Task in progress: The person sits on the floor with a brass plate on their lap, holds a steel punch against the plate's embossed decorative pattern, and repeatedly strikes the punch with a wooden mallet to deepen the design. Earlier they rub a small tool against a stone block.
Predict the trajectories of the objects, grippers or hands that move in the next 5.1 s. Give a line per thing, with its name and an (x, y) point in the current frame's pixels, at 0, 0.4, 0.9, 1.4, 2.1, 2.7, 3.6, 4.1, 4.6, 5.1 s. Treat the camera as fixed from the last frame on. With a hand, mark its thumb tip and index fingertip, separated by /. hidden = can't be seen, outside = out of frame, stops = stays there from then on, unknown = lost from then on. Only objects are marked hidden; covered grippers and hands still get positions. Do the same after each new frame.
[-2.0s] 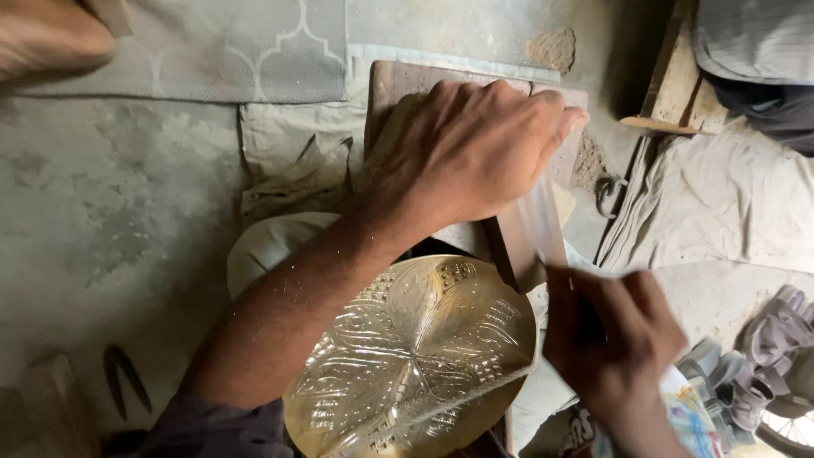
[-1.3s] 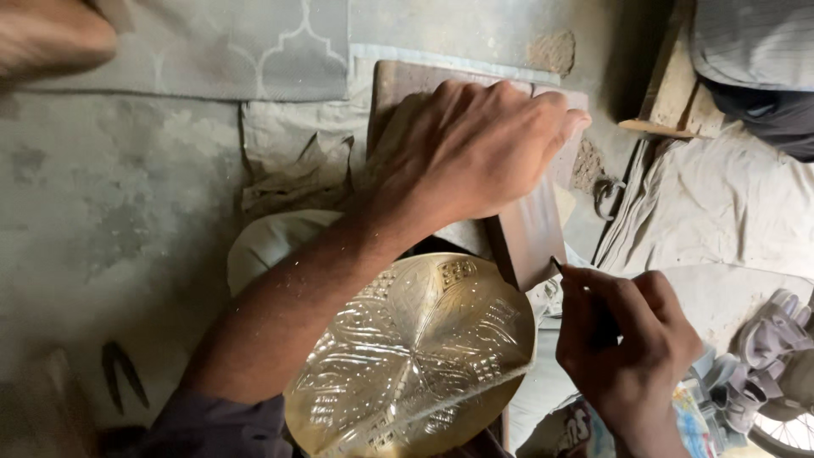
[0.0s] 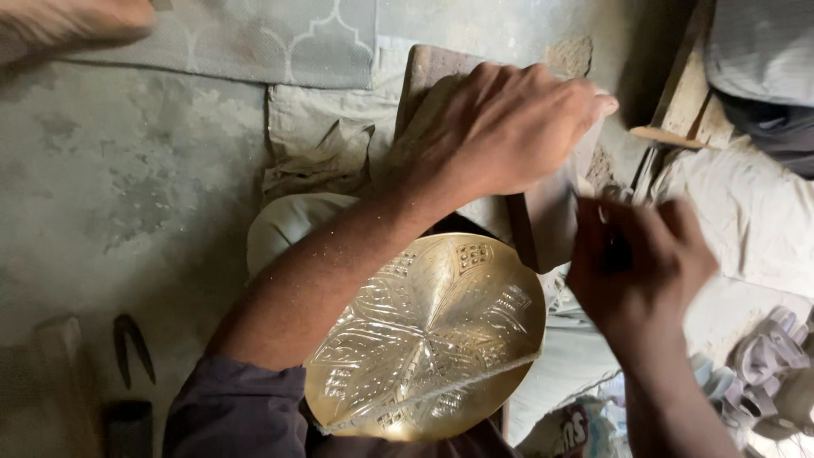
steel punch: (577, 195) (578, 208) (577, 179) (587, 236) (601, 280) (583, 269) (586, 225) (582, 250) hidden hidden
left hand: (601, 102)/(561, 130) (604, 103)/(576, 120) (598, 112)/(566, 126) (601, 107)/(574, 127) (594, 121)/(539, 140) (609, 118)/(540, 148) (609, 126)/(555, 146) (610, 118)/(562, 141) (638, 115)/(582, 138) (620, 117)/(563, 137)
right hand: (593, 212)/(593, 215) (592, 220)/(591, 217) (593, 204)/(592, 206) (599, 237)/(602, 225) (598, 296)/(615, 263) (591, 291)/(602, 270) (594, 242)/(598, 232) (587, 253)/(591, 237) (590, 215)/(589, 205) (585, 220)/(585, 206)

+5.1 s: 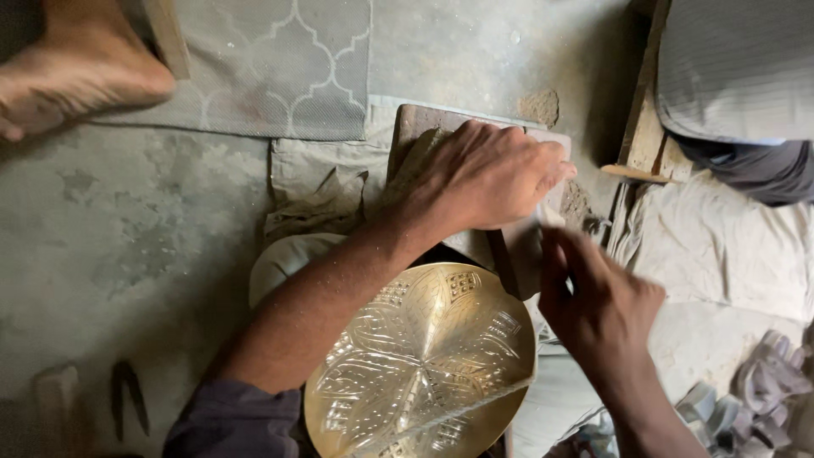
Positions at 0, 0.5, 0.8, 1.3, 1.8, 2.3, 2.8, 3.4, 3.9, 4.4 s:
steel punch: hidden hidden hidden hidden hidden (573, 354) (601, 366) (495, 448) outside (396, 347)
reddish-brown sharpening stone: (519, 239) (520, 240) (515, 235) (513, 237) (516, 241) (499, 235) (153, 358) (223, 389) stops
wooden mallet stick: hidden hidden hidden hidden hidden (499, 443) (499, 443) (499, 443) (499, 443) (488, 422)
left hand: (572, 168)/(528, 186) (557, 172)/(513, 189) (557, 165)/(523, 181) (548, 167)/(508, 183) (559, 172)/(513, 185) (470, 213)/(519, 188) (152, 327)/(117, 341) (232, 405)/(204, 403) outside/(420, 445) (417, 354)/(398, 330)
right hand: (555, 256)/(553, 244) (556, 284)/(555, 273) (548, 248)/(546, 236) (554, 269)/(551, 258) (544, 266)/(541, 248) (601, 345)/(617, 304) (596, 391)/(603, 373) (542, 457)/(544, 457) (514, 422)/(527, 402) (474, 407)/(504, 358)

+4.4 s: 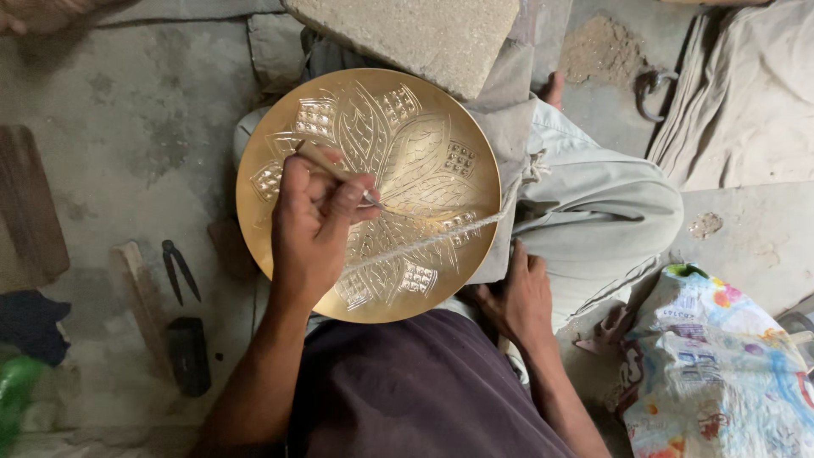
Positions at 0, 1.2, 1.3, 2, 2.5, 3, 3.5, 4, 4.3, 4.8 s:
steel punch: (337, 172) (414, 160) (416, 162) (419, 161) (422, 162) (424, 161) stops
wooden mallet stick: (509, 305) (578, 78) (557, 113) (560, 105) (581, 78) (617, 75) (566, 124) (574, 125) (619, 93) (614, 95)
left hand: (359, 178)/(342, 158) (426, 183)/(415, 155) (426, 185)/(416, 155) (428, 183)/(419, 160) (427, 185)/(419, 166) (427, 184)/(416, 168) (428, 183)/(423, 160) stops
right hand: (489, 287)/(524, 237) (587, 123)/(590, 55) (602, 109)/(572, 74) (596, 118)/(564, 70) (586, 126)/(577, 77) (566, 133)/(577, 93) (599, 135)/(577, 106) (592, 123)/(580, 95) (576, 150)/(584, 103) (568, 158)/(579, 102)

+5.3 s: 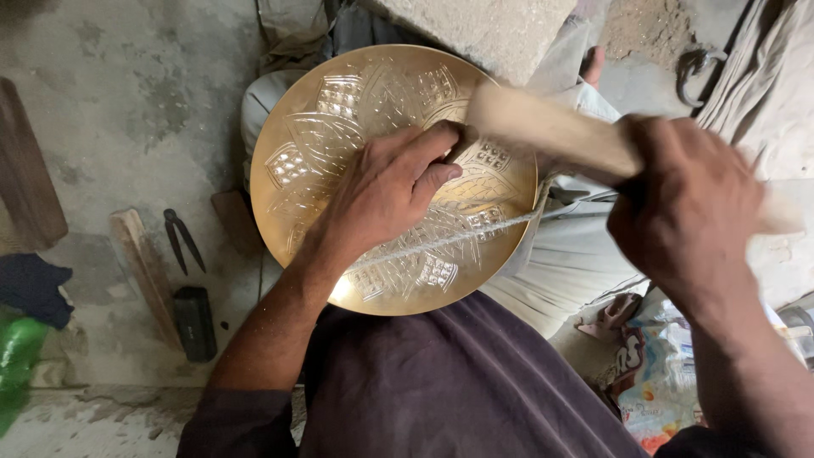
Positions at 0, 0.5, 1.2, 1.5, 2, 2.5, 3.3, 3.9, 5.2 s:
steel punch: (459, 144) (441, 139) (442, 137) (442, 136) (445, 137) (448, 139) (450, 141) (449, 142) (454, 150)
wooden mallet stick: (610, 153) (675, 111) (617, 104) (616, 102) (634, 92) (662, 100) (634, 116) (611, 124) (639, 147)
left hand: (456, 166)/(453, 147) (453, 164)/(442, 136) (452, 162)/(441, 133) (450, 163)/(442, 136) (451, 164)/(443, 135) (452, 166)/(445, 134) (453, 166)/(443, 140) (452, 168)/(443, 143) (448, 175)/(455, 143)
right hand: (661, 158)/(637, 138) (613, 172)/(678, 78) (631, 126)/(630, 74) (635, 114)/(624, 66) (619, 142)/(626, 82) (600, 140)/(646, 82) (610, 136)/(615, 96) (627, 134)/(622, 96) (609, 172)/(609, 159)

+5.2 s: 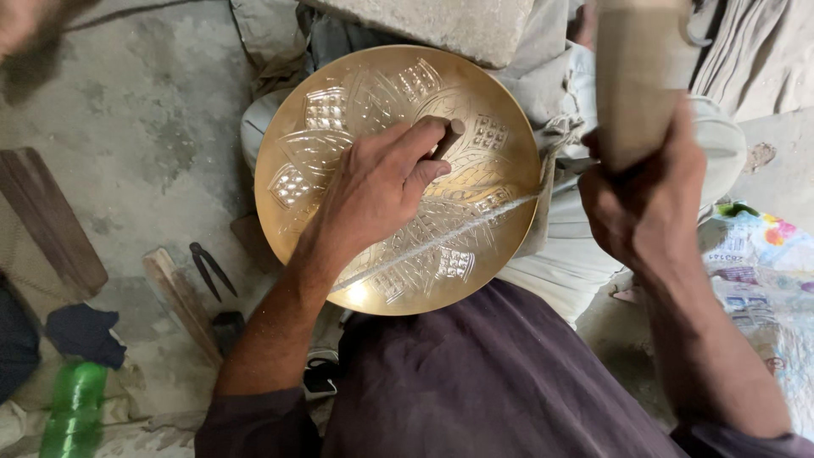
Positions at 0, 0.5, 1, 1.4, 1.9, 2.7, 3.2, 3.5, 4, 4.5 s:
steel punch: (449, 139) (447, 146) (452, 147) (452, 147) (289, 183) (367, 197) (447, 154) (454, 160) stops
wooden mallet stick: (640, 102) (577, 142) (617, 127) (580, 154) (574, 172) (583, 186) (627, 136) (605, 104) (620, 106) (666, 74)
left hand: (448, 165)/(449, 132) (448, 168)/(448, 139) (447, 172)/(448, 144) (445, 174)/(448, 149) (322, 192)/(307, 182) (391, 213)/(378, 188) (459, 180)/(451, 145) (462, 187)/(451, 161) stops
right hand: (612, 132)/(610, 120) (601, 147)/(605, 125) (603, 175)/(615, 132) (612, 176)/(607, 138) (528, 219)/(553, 164) (534, 224)/(567, 183) (602, 189)/(640, 121) (618, 156)/(642, 75) (636, 156)/(635, 87) (628, 144)/(672, 83)

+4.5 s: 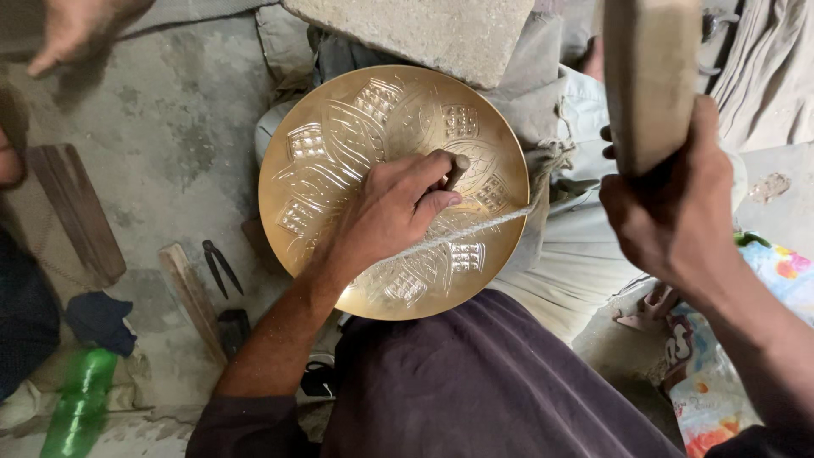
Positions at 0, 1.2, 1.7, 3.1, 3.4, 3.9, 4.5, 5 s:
wooden mallet stick: (651, 102) (676, 100) (682, 104) (623, 139) (630, 137) (678, 108) (612, 160) (600, 152)
left hand: (461, 196)/(448, 175) (461, 195)/(453, 173) (461, 193)/(455, 172) (464, 189)/(454, 170) (461, 190)/(455, 169) (461, 189)/(455, 165) stops
right hand: (615, 167)/(657, 111) (609, 173)/(641, 105) (630, 165)/(652, 98) (623, 170)/(617, 130) (611, 170)/(609, 126) (617, 169)/(637, 120) (631, 172)/(612, 128) (613, 202)/(626, 145)

